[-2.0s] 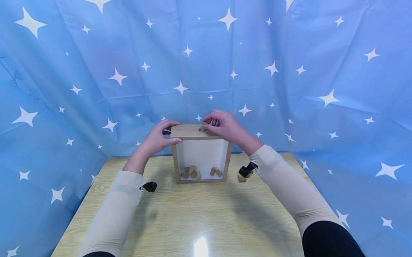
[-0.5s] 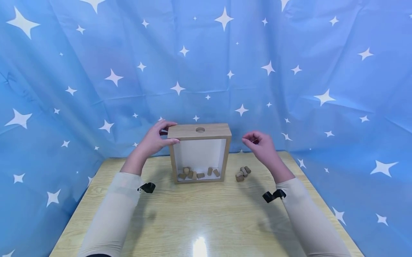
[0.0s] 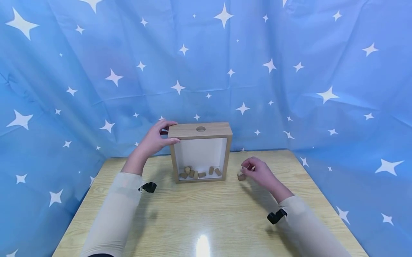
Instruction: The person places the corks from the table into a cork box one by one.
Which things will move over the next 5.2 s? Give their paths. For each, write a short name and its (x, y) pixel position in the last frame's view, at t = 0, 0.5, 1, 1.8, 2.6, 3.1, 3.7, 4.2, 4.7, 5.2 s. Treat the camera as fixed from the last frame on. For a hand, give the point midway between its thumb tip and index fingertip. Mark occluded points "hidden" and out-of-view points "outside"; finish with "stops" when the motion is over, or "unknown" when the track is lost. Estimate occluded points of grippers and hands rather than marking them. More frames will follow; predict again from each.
brown cork: (241, 178) (241, 177) (241, 177) (240, 174) (244, 144) (238, 126) (224, 119) (213, 121) (204, 124) (201, 127)
right hand: (247, 168) (246, 179) (246, 179) (245, 174) (247, 145) (242, 127) (229, 120) (220, 120) (210, 122) (204, 125)

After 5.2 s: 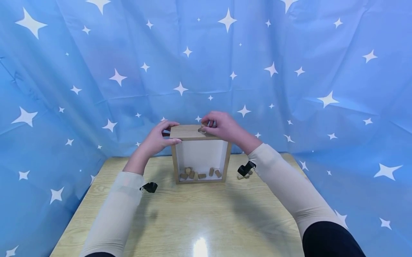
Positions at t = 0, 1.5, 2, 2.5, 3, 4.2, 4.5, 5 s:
brown cork: (203, 128) (206, 170) stops
light tan cork: (240, 177) (240, 177) (240, 177) (240, 177) (240, 177) (240, 176) (240, 172) (240, 164)
right hand: (206, 126) (243, 140) (249, 159) (248, 170) (246, 174) (244, 178) (243, 175) (244, 165)

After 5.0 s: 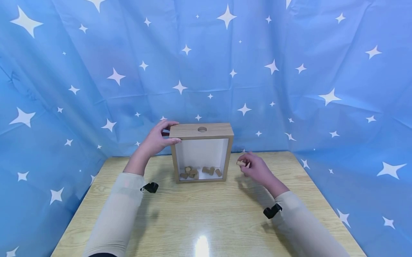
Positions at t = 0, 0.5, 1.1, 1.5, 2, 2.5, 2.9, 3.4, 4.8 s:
light tan cork: (241, 163) (245, 147) (239, 129) (229, 126) (216, 127) (206, 128) (205, 130) (204, 171) (204, 171)
right hand: (244, 164) (247, 148) (243, 130) (235, 127) (223, 127) (214, 126) (210, 128) (212, 127) (253, 149)

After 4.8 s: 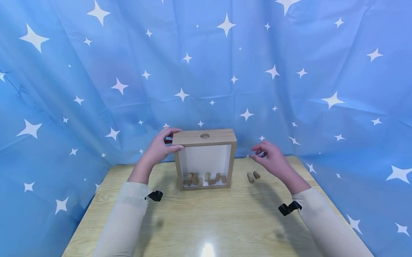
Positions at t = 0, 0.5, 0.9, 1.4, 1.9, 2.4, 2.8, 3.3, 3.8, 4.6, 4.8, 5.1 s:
pale beige cork: (250, 177) (250, 177) (250, 177) (250, 177) (250, 176) (250, 174) (250, 167) (249, 163) (249, 155) (244, 128) (236, 126) (225, 125)
right hand: (256, 154) (256, 166) (256, 171) (254, 175) (254, 176) (254, 174) (254, 167) (255, 163) (253, 155) (249, 127) (243, 124) (231, 123)

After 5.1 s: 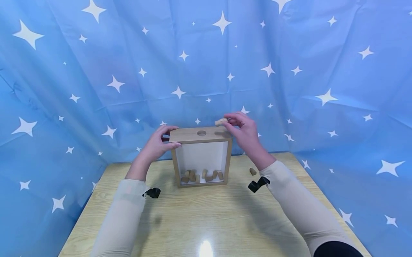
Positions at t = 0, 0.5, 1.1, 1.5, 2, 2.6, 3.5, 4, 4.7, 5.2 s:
pale beige cork: (221, 122) (208, 128) (202, 131) (201, 132) hidden hidden hidden hidden hidden hidden
right hand: (227, 120) (212, 125) (205, 128) (204, 132) (209, 131) (237, 129) (256, 158) (257, 166) (256, 170) (257, 166)

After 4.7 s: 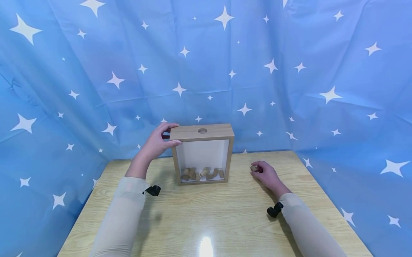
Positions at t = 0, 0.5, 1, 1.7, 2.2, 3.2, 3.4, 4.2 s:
dark brown cork: (254, 168) (255, 165) (253, 159) (251, 146) (247, 141) (242, 127) (240, 123) (213, 124)
right hand: (257, 168) (258, 165) (257, 159) (255, 147) (251, 143) (247, 126) (245, 122) (218, 122)

